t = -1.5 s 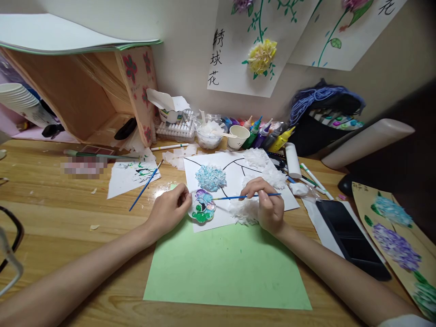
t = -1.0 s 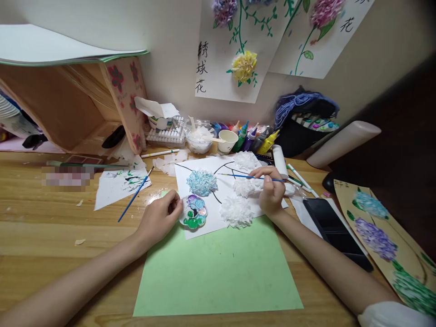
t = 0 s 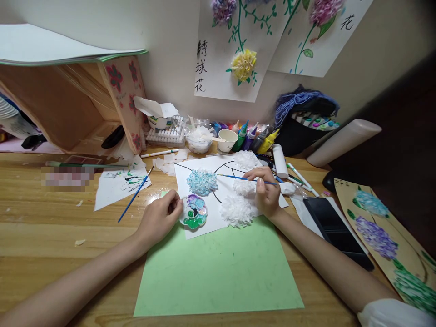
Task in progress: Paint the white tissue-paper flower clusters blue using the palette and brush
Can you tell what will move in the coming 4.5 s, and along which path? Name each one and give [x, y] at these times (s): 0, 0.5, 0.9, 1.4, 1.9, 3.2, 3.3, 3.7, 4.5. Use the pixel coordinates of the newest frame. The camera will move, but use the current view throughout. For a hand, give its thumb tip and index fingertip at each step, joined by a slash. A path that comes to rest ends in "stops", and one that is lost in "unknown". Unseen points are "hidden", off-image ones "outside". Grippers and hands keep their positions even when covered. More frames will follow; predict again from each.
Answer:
blue paintbrush: [247, 180] [247, 181] [247, 183] [249, 184] [247, 182] [236, 175] [225, 175] [187, 175] [216, 158]
flower-shaped paint palette: [194, 213] [194, 213] [194, 212] [194, 212] [194, 213] [181, 197] [175, 190] [174, 191] [177, 194]
right hand: [257, 178]/[247, 183] [259, 180]/[248, 184] [259, 184]/[249, 187] [260, 184]/[249, 187] [259, 182]/[249, 186] [248, 171]/[235, 177] [232, 172]/[219, 179] [190, 176]/[180, 181] [222, 151]/[212, 160]

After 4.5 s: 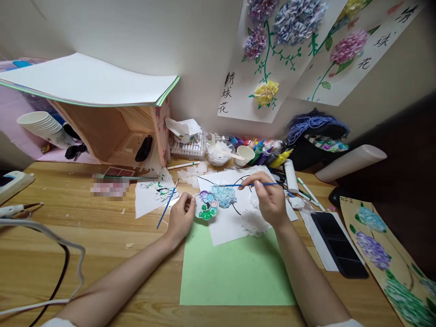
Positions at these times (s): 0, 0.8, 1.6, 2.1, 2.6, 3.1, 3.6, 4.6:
blue paintbrush: [248, 184] [248, 177] [247, 178] [250, 175] [239, 194] [240, 196] [245, 180] [248, 180]
flower-shaped paint palette: [206, 206] [213, 219] [212, 218] [212, 218] [208, 210] [207, 209] [213, 220] [213, 219]
left hand: [195, 198]/[193, 206] [204, 207]/[201, 214] [204, 206]/[201, 213] [203, 205]/[200, 212] [197, 202]/[194, 209] [197, 201]/[193, 209] [204, 208]/[201, 214] [204, 209]/[201, 215]
right hand: [254, 180]/[244, 186] [253, 174]/[249, 176] [252, 175]/[247, 177] [257, 173]/[252, 176] [245, 191]/[239, 199] [247, 192]/[240, 199] [251, 179]/[245, 182] [255, 179]/[248, 182]

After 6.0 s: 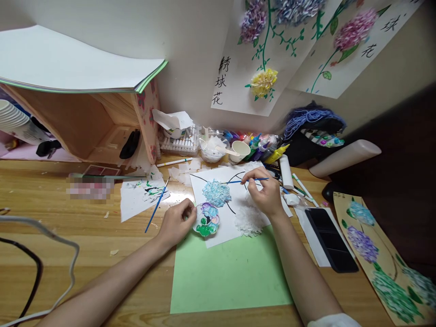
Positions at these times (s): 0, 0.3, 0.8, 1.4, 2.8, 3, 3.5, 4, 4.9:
blue paintbrush: [245, 181] [245, 182] [237, 195] [248, 188] [248, 177] [247, 177] [253, 177] [271, 175] [244, 212]
right hand: [251, 179]/[245, 184] [250, 180]/[244, 185] [243, 191]/[238, 201] [256, 183]/[248, 192] [254, 173]/[248, 178] [254, 173]/[248, 178] [256, 173]/[251, 179] [276, 174]/[265, 179] [253, 211]/[243, 218]

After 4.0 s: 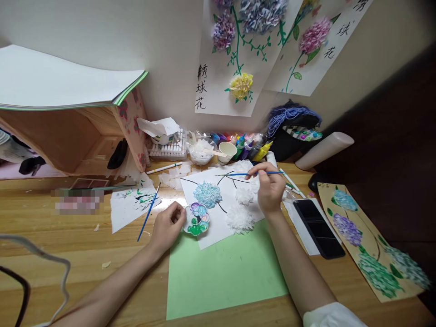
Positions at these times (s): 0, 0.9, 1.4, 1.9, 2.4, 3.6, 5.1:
blue paintbrush: [253, 174] [230, 211] [246, 172] [239, 173] [238, 174] [239, 172] [227, 195]
right hand: [257, 172]/[248, 178] [238, 210]/[230, 217] [255, 165]/[245, 175] [245, 165]/[237, 174] [243, 167]/[235, 176] [244, 166]/[237, 174] [231, 184]/[226, 196]

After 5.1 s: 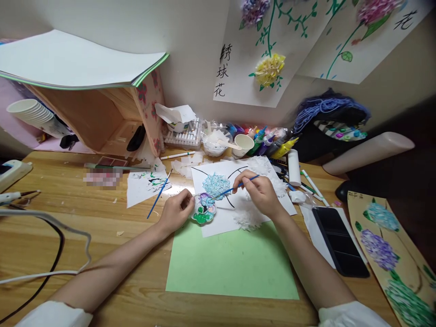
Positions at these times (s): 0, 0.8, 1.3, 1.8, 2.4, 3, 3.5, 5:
blue paintbrush: [236, 188] [252, 170] [251, 170] [251, 169] [253, 168] [255, 166] [255, 167] [256, 170]
right hand: [241, 177]/[234, 189] [258, 161]/[250, 171] [258, 161]/[249, 171] [257, 162]/[249, 171] [260, 159]/[249, 167] [264, 156]/[253, 164] [263, 159]/[252, 168] [264, 161]/[253, 172]

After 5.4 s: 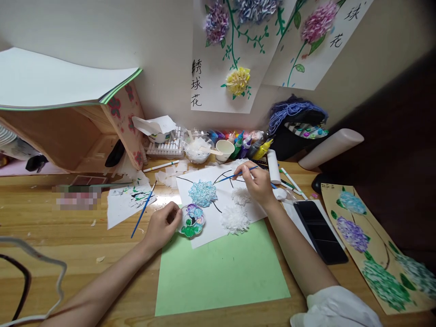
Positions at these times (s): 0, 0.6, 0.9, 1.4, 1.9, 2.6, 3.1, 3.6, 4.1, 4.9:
blue paintbrush: [236, 175] [234, 176] [234, 176] [236, 176] [241, 175] [213, 205] [211, 206] [218, 184] [227, 175] [226, 176]
right hand: [240, 166]/[233, 177] [238, 167]/[232, 179] [239, 168]/[233, 179] [240, 167]/[234, 179] [250, 165]/[239, 177] [216, 202]/[210, 209] [216, 202]/[211, 211] [224, 180]/[216, 186] [236, 171]/[226, 176] [235, 169]/[226, 176]

